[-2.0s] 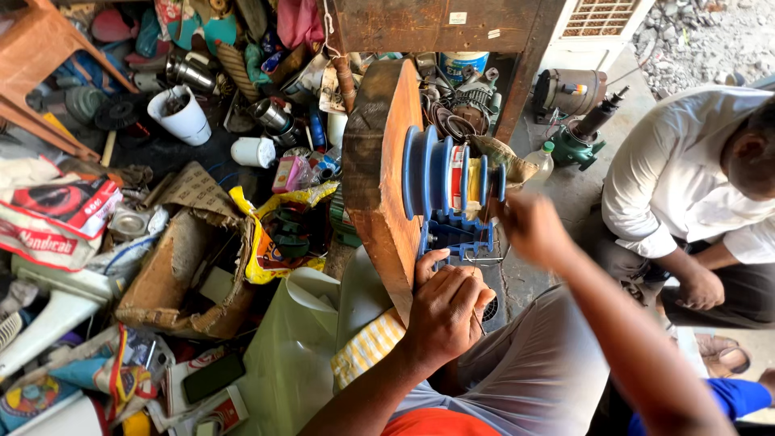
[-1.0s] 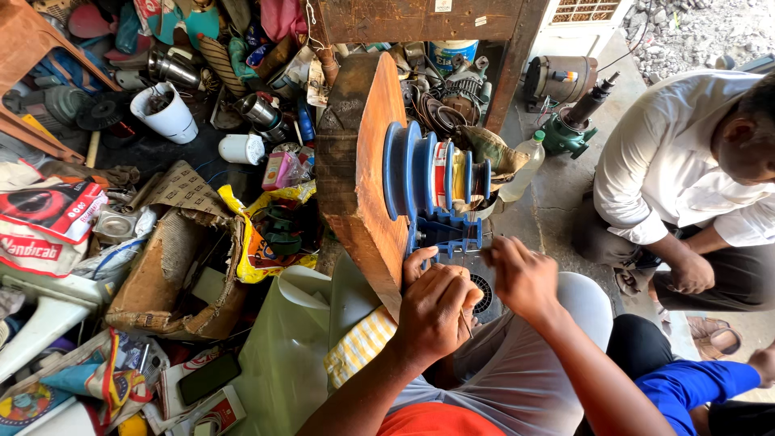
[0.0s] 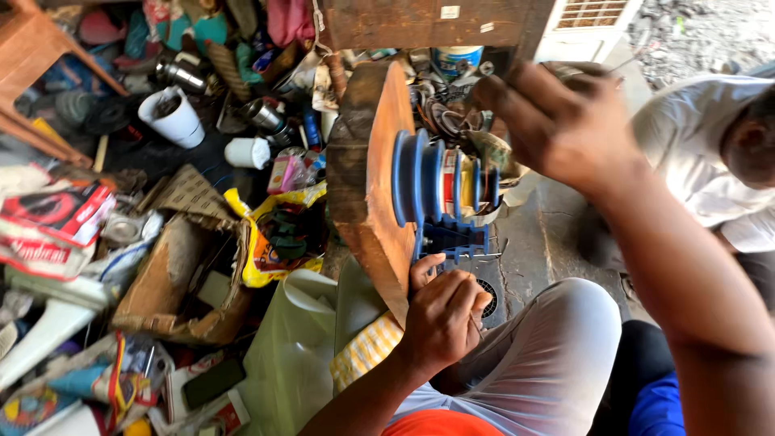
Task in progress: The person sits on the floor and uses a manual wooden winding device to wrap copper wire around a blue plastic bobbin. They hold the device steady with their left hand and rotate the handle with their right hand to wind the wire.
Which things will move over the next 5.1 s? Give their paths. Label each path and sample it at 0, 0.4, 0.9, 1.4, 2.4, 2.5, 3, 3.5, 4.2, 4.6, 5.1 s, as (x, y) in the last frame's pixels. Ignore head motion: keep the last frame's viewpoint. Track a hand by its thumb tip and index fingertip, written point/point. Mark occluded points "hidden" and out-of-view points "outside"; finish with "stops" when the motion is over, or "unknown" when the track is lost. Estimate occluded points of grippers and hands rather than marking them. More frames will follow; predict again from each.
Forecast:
wooden winding board with blue stepped bobbins: (385, 194) (393, 174) (390, 177) (391, 177) (392, 173) (391, 170) (410, 186) (462, 181) (465, 178) (429, 159) (453, 180)
thin copper wire: (482, 212) (482, 203) (484, 202) (487, 193) (488, 204) (486, 201) (492, 203) (534, 201) (538, 198) (513, 171) (528, 202)
left hand: (485, 288)/(479, 298) (482, 263)/(475, 273) (478, 269)/(479, 276) (478, 270)/(479, 278) (499, 311)/(489, 292) (508, 361)/(499, 296) (365, 86)/(403, 128) (443, 100)/(462, 139) (457, 82)/(471, 126) (407, 36)/(437, 89) (429, 91)/(457, 127)
right hand: (509, 102)/(495, 93) (484, 282)/(485, 279) (525, 260)/(515, 261) (513, 94)/(499, 83) (488, 239)/(487, 230) (481, 247)/(483, 237) (497, 272)/(493, 254) (545, 147)/(536, 110) (614, 92)/(591, 95) (510, 300)/(506, 292) (554, 132)/(541, 111)

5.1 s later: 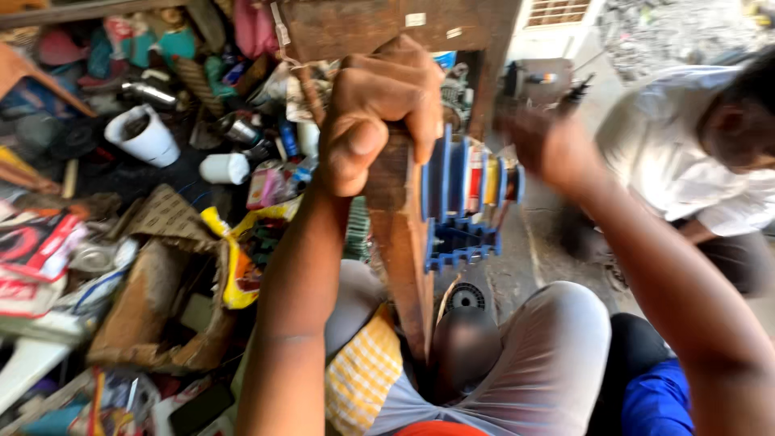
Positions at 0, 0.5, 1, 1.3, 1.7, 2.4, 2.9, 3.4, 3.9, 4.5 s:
wooden winding board with blue stepped bobbins: (407, 216) (388, 192) (382, 195) (387, 201) (383, 203) (375, 213) (375, 211) (381, 206) (380, 196) (386, 223)
thin copper wire: (504, 213) (486, 192) (479, 191) (485, 200) (480, 203) (480, 210) (477, 206) (480, 202) (477, 190) (496, 217)
left hand: (365, 132)/(412, 155) (348, 86)/(395, 126) (335, 88)/(386, 126) (348, 106)/(396, 136) (345, 113)/(384, 144) (330, 132)/(378, 155) (329, 124)/(375, 149) (340, 105)/(380, 139) (339, 77)/(383, 122) (356, 146)/(392, 165)
right hand: (523, 141)/(508, 122) (541, 231)/(512, 217) (503, 119)/(494, 107) (515, 126)/(482, 110) (526, 123)/(492, 108) (489, 157)/(474, 147) (489, 189)/(483, 189) (482, 276)/(474, 262) (490, 315)/(483, 305) (512, 152)/(494, 141)

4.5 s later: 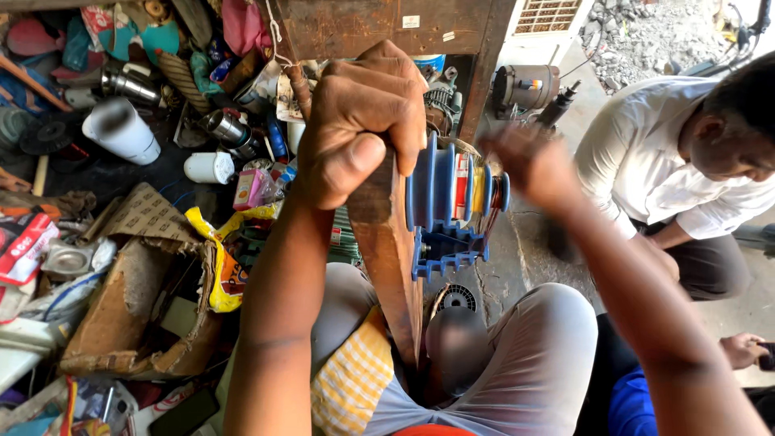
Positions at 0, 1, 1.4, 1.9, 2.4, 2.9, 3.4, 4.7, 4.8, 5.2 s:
wooden winding board with blue stepped bobbins: (392, 224) (362, 210) (384, 201) (356, 195) (387, 220) (371, 192) (354, 208) (402, 220) (403, 222) (392, 181)
thin copper wire: (489, 218) (470, 200) (477, 195) (459, 182) (488, 207) (458, 176) (468, 194) (500, 214) (504, 220) (478, 172)
left hand: (368, 144)/(395, 164) (321, 110)/(367, 143) (348, 87)/(388, 127) (308, 72)/(356, 116) (355, 122)/(395, 150) (331, 60)/(372, 104) (304, 101)/(359, 138) (381, 112)/(414, 146) (375, 133)/(411, 163) (370, 45)/(396, 97)
right hand: (505, 153)/(488, 142) (480, 265)/(471, 251) (530, 160)/(509, 148) (481, 336)/(483, 338) (512, 123)/(494, 116) (517, 277)/(500, 264) (468, 266)/(463, 270) (541, 114)/(513, 110) (534, 101)/(514, 99) (488, 319)/(481, 311)

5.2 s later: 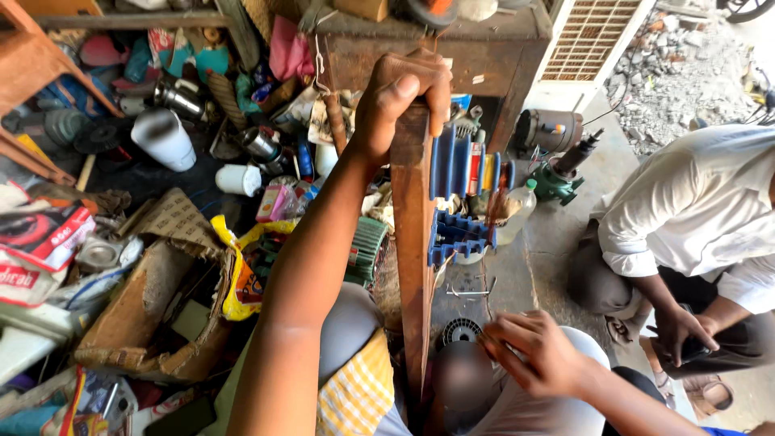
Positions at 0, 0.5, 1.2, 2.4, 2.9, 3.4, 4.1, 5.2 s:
wooden winding board with blue stepped bobbins: (419, 203) (455, 259) (446, 233) (416, 239) (432, 222) (414, 224) (416, 229) (418, 223)
thin copper wire: (496, 203) (521, 264) (525, 233) (499, 237) (511, 222) (494, 219) (496, 235) (491, 229)
left hand: (414, 83)/(429, 129) (447, 180)/(457, 205) (444, 122)/(456, 160) (402, 147)/(424, 173) (426, 108)/(441, 148) (400, 107)/(423, 150) (399, 135)/(425, 171) (400, 124)/(424, 160)
right hand: (498, 349)/(491, 340) (560, 169)/(545, 153) (570, 213)/(548, 206) (503, 263)/(497, 256) (561, 223)/(547, 215) (496, 336)/(493, 335) (504, 251)/(501, 247) (491, 308)/(486, 302)

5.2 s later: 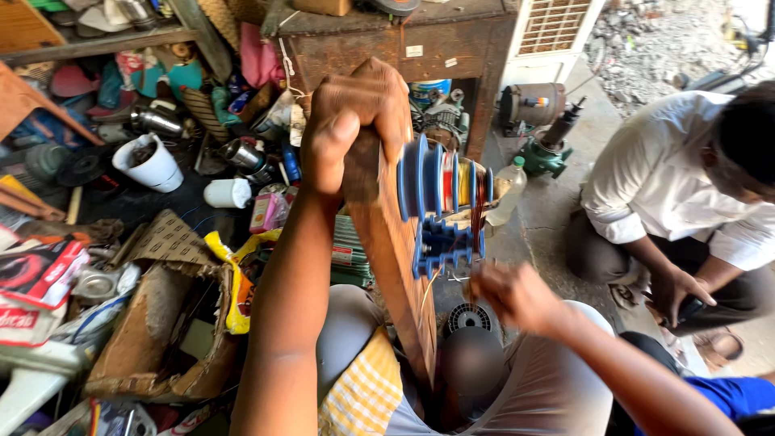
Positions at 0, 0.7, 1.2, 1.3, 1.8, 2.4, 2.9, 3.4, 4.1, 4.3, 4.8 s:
wooden winding board with blue stepped bobbins: (387, 220) (407, 229) (379, 202) (386, 207) (396, 208) (387, 215) (406, 223) (398, 232) (408, 225) (394, 217) (375, 206)
thin copper wire: (478, 214) (489, 223) (460, 196) (466, 200) (478, 207) (467, 217) (490, 213) (482, 222) (490, 211) (479, 210) (463, 204)
left hand: (350, 122)/(390, 155) (368, 143)/(402, 168) (331, 96)/(373, 129) (339, 101)/(380, 135) (364, 119)/(393, 147) (344, 129)/(378, 154) (372, 121)/(401, 157) (367, 143)/(396, 168) (388, 125)/(411, 152) (372, 114)/(395, 146) (325, 116)/(370, 125)
right hand: (486, 293)/(481, 289) (504, 172)/(490, 159) (487, 310)/(484, 305) (500, 269)/(490, 264) (505, 167)/(491, 156) (486, 276)/(479, 269) (516, 249)/(498, 243) (498, 242)/(493, 237) (512, 156)/(495, 147) (499, 182)/(489, 175) (465, 261)/(463, 256)

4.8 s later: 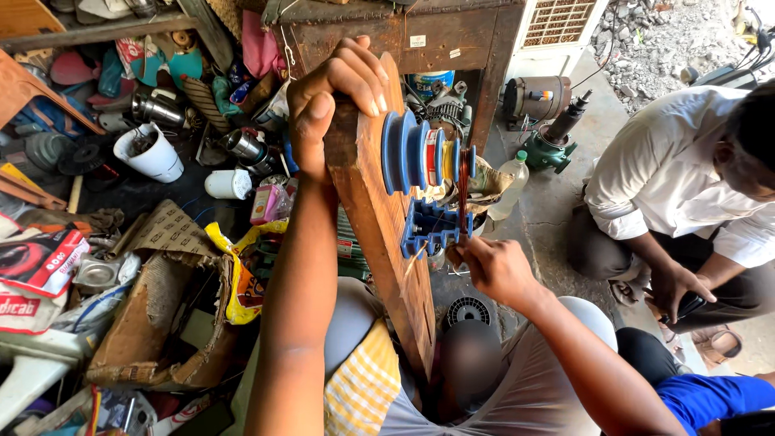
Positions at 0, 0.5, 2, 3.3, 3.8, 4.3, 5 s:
wooden winding board with blue stepped bobbins: (373, 196) (383, 213) (424, 236) (387, 228) (416, 214) (397, 228) (417, 224)
thin copper wire: (464, 196) (478, 210) (521, 223) (505, 215) (503, 207) (499, 214) (509, 212)
left hand: (322, 102)/(368, 112) (344, 120)/(383, 136) (415, 144)/(438, 153) (355, 142)/(395, 151) (399, 123)/(422, 131) (370, 143)/(401, 151) (407, 130)/(429, 139)
right hand: (465, 253)/(463, 249) (468, 266)/(468, 265) (529, 114)/(514, 103) (489, 278)/(476, 278) (550, 196)/(563, 196) (494, 268)/(493, 259) (547, 123)/(543, 106)

